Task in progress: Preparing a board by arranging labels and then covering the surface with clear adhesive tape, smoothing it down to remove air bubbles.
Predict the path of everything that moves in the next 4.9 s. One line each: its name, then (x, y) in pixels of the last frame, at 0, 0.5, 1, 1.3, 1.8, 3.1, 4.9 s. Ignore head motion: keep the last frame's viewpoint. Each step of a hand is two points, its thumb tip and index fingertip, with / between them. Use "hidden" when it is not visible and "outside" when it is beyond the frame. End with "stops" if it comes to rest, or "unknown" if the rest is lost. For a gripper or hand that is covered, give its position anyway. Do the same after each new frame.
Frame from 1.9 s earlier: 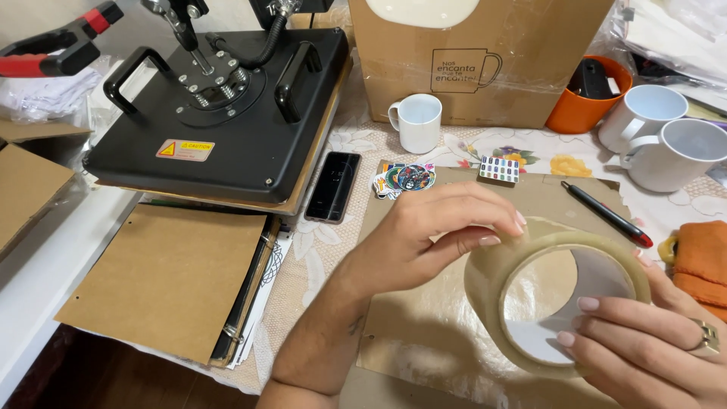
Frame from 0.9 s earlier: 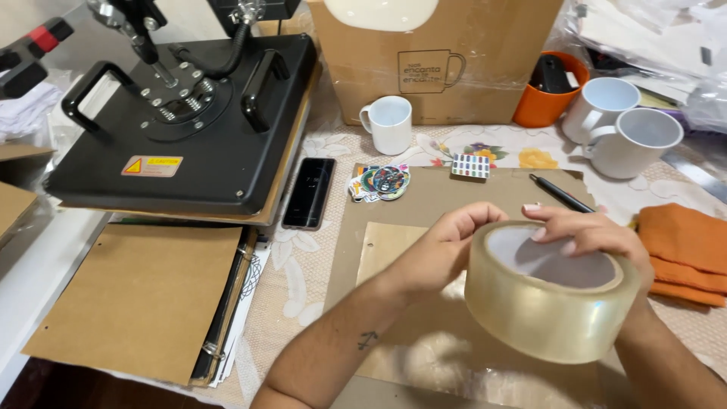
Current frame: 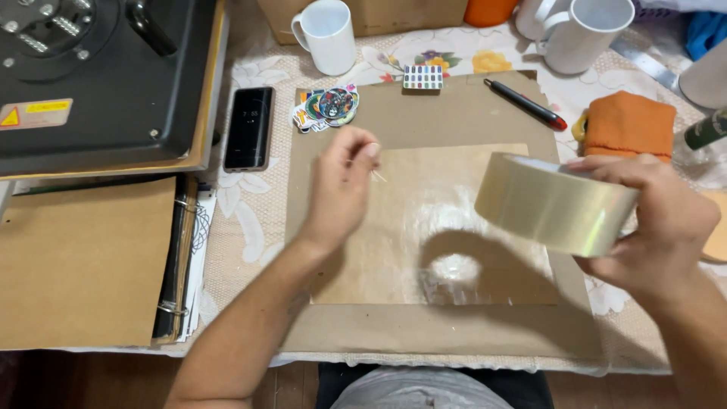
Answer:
roll of clear packing tape: (556, 203) (619, 237) (603, 253) (590, 240) (605, 247) hidden (629, 268)
left hand: (371, 147)/(377, 153) (343, 199)/(349, 208) (354, 201)/(354, 202) (304, 198)/(304, 197) (296, 218)/(295, 217) (304, 250)/(301, 247) (299, 243)/(297, 241)
right hand: (578, 212)/(599, 181) (641, 270)/(664, 208) (601, 275)/(628, 228) (593, 251)/(610, 218) (632, 262)/(628, 214) unknown

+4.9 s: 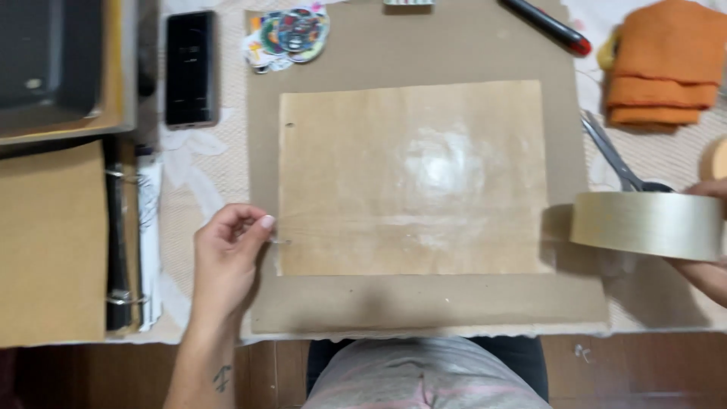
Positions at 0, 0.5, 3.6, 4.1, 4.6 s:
roll of clear packing tape: (647, 226) (632, 223) hidden hidden (600, 218)
left hand: (270, 219)/(267, 218) (270, 218)/(269, 216) (287, 209)/(249, 190) (396, 265)/(365, 201) (464, 292)/(432, 204)
right hand: (683, 200)/(690, 196) (646, 246)/(656, 194) unknown

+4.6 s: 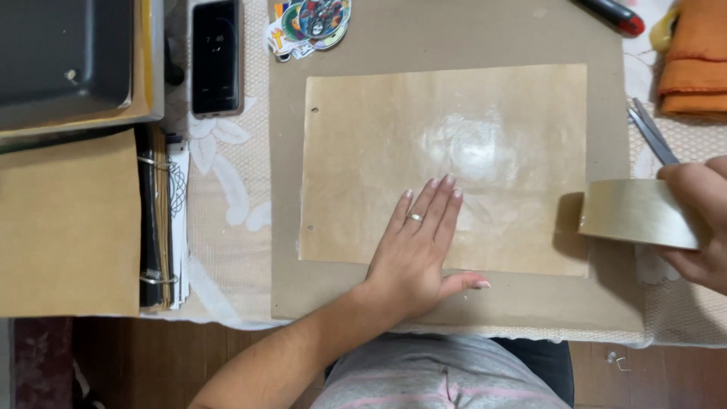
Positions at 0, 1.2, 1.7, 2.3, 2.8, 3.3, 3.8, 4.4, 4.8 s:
roll of clear packing tape: (645, 212) (654, 212) (662, 198) (651, 185) stops
hole-punched kraft sheet with glossy tape: (443, 168) (422, 184) (413, 184) stops
black and red utility knife: (609, 11) (609, 11) (609, 11) (609, 11) outside (619, 285) (579, 235) (598, 279) outside
left hand: (487, 285)/(456, 193) (526, 301)/(553, 217) (524, 301)/(555, 219) (540, 293)/(536, 225) (540, 297)/(557, 220) (533, 297)/(553, 216) (533, 301)/(554, 217) (535, 299)/(555, 217) (548, 287)/(549, 193)
right hand: (657, 243)/(664, 177) (684, 235)/(677, 175) (684, 217)/(680, 153) outside (615, 4)/(620, 11) (634, 308)/(644, 284) (574, 262)/(579, 244) (599, 301)/(605, 284) (685, 228)/(706, 142)

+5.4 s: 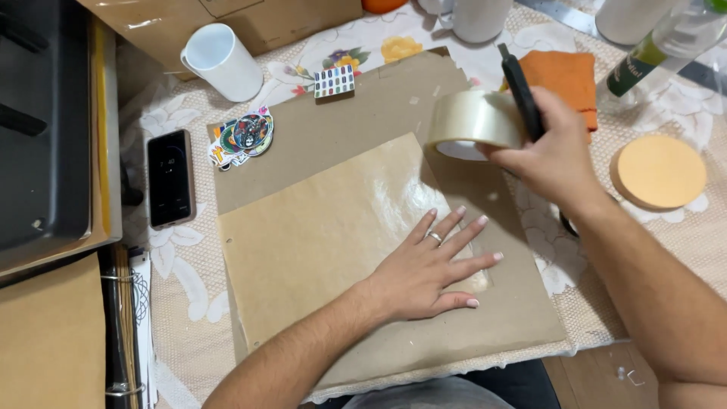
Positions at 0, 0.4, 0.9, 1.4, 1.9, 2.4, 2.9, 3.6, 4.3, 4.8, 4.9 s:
roll of clear packing tape: (477, 125) (465, 126) (459, 131) (458, 128) (453, 132) (455, 131) (456, 135) (454, 131) (461, 131) (502, 104) (576, 72)
hole-punched kraft sheet with glossy tape: (346, 239) (346, 239) (346, 239) (346, 239) (346, 239) (346, 239) (346, 239) (357, 247) (343, 251) (304, 218) (361, 224)
black and red utility knife: (523, 100) (508, 119) (502, 138) (497, 155) (493, 169) (495, 168) (491, 156) (495, 168) (499, 149) (539, 140) (593, 142)
left hand: (478, 304)/(498, 257) (245, 221)/(240, 207) (237, 325)/(229, 309) (228, 312)/(223, 314) (236, 313)/(235, 322) (225, 314)/(228, 322) (206, 267)/(206, 256) (239, 282)/(236, 274) (240, 349)/(237, 330) (187, 356)/(172, 335) (228, 331)/(223, 307)
right hand: (481, 148)/(502, 98) (473, 163)/(505, 122) (463, 165)/(480, 169) (463, 168)/(484, 174) (456, 170)/(476, 181) (461, 170)/(488, 189) (456, 172)/(472, 171) (460, 170)/(476, 180) (465, 170)/(498, 138) (493, 152)/(546, 112) (537, 135)/(625, 99)

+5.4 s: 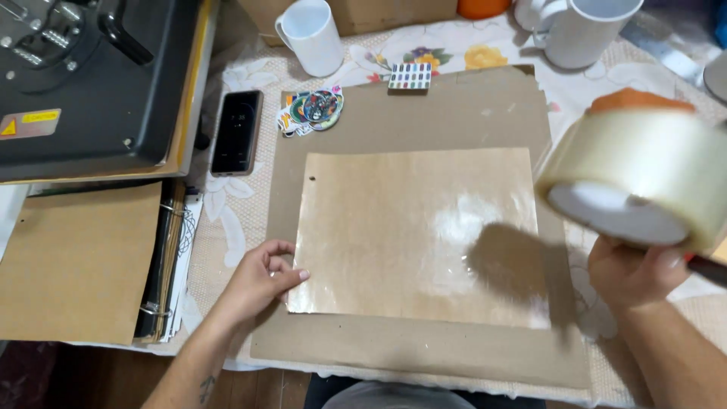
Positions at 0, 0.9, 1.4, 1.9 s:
roll of clear packing tape: (636, 180) (540, 231) (565, 219) (497, 178)
hole-punched kraft sheet with glossy tape: (417, 234) (407, 247) stops
black and red utility knife: (707, 268) (597, 302) (652, 262) (586, 242)
left hand: (309, 274)/(302, 252) (476, 194)/(478, 190) (487, 185)/(491, 188) (442, 160)/(445, 158)
right hand: (664, 245)/(656, 198) (561, 279)/(600, 219) (547, 236)/(571, 175) (512, 218)/(548, 166)

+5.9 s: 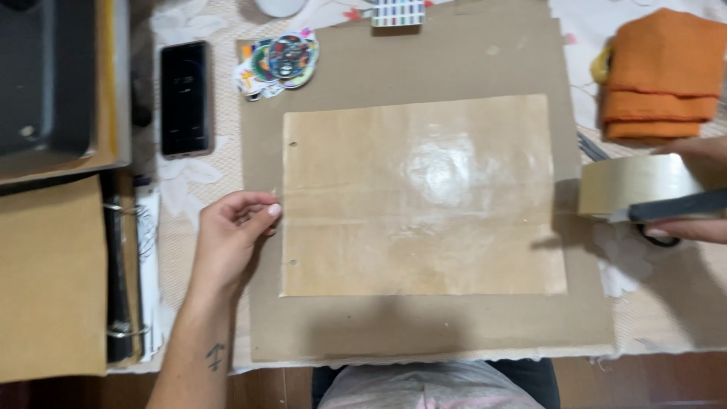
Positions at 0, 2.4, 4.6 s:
left hand: (279, 209)/(276, 199) (286, 212)/(281, 200) (280, 195)/(260, 183)

